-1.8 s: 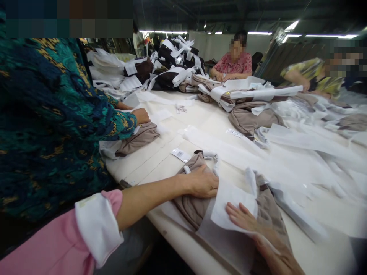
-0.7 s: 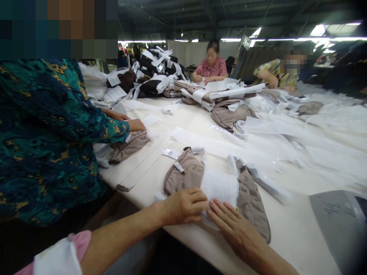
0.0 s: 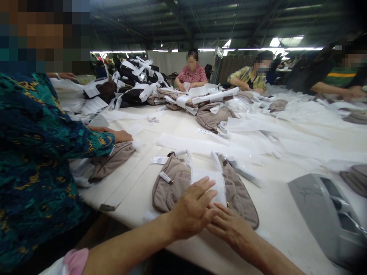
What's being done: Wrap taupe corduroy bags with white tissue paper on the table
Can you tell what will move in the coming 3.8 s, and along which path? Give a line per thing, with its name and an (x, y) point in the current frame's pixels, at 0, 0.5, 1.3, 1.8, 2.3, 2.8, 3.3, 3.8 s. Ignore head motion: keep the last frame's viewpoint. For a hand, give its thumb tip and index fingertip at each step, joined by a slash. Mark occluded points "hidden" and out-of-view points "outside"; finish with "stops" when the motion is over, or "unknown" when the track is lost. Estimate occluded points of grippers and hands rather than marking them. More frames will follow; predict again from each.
taupe corduroy bag: (205, 191) (203, 189) (200, 190) (195, 191) (193, 190) (193, 191) (201, 192) (199, 190)
left hand: (214, 213)/(216, 197) (220, 213)/(224, 193) (219, 218)/(225, 199) (219, 216)/(225, 200) (219, 216)/(225, 198) (219, 215)/(224, 197) (217, 223)/(220, 203) (219, 222)/(223, 215)
right hand: (213, 230)/(198, 222) (236, 227)/(234, 218) (243, 242)/(231, 229) outside outside outside (230, 218)/(231, 226) (225, 224)/(228, 225)

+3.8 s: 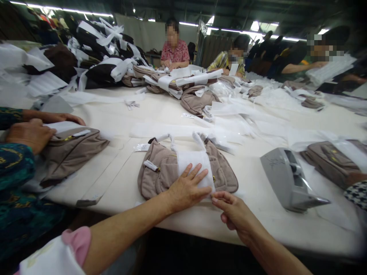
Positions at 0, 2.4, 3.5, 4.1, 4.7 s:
white tissue paper sheet: (194, 168) (197, 173) (194, 174) (195, 176) (194, 169)
left hand: (207, 197)/(210, 190) (178, 199)/(188, 198) (181, 206)/(181, 205) (184, 204)/(184, 202) (185, 200)/(191, 192)

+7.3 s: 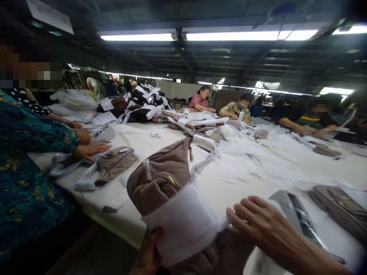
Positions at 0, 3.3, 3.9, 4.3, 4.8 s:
taupe corduroy bag: (213, 137) (207, 137) (211, 130) (187, 128) (182, 219)
right hand: (240, 215)/(229, 213) (207, 148)/(209, 148) (221, 109)/(225, 112) (215, 79)/(219, 87) (205, 161)/(206, 160)

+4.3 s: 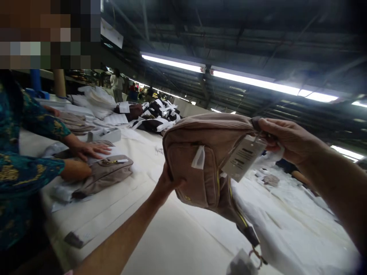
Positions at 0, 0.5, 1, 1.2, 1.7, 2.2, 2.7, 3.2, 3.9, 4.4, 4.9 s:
taupe corduroy bag: (204, 162) outside outside outside outside outside outside outside outside outside outside
left hand: (185, 183)/(178, 162) (141, 265)/(140, 261) outside outside/(189, 269) outside outside outside outside outside outside (183, 272)/(178, 256)
right hand: (255, 122)/(257, 130) (217, 212)/(216, 208) outside outside outside outside outside outside outside unknown

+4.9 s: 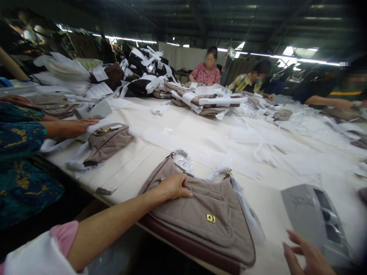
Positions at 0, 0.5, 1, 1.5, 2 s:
taupe corduroy bag: (198, 214) (188, 206) (174, 169) (173, 157) (172, 157)
left hand: (191, 195)/(185, 187) (174, 225)/(191, 223) (174, 184)/(181, 174) (185, 189)/(189, 180) (169, 203)/(169, 192)
right hand: (281, 236)/(283, 222) (247, 206)/(246, 192) (221, 257)/(219, 236) (217, 200)/(214, 197) (181, 208)/(183, 195)

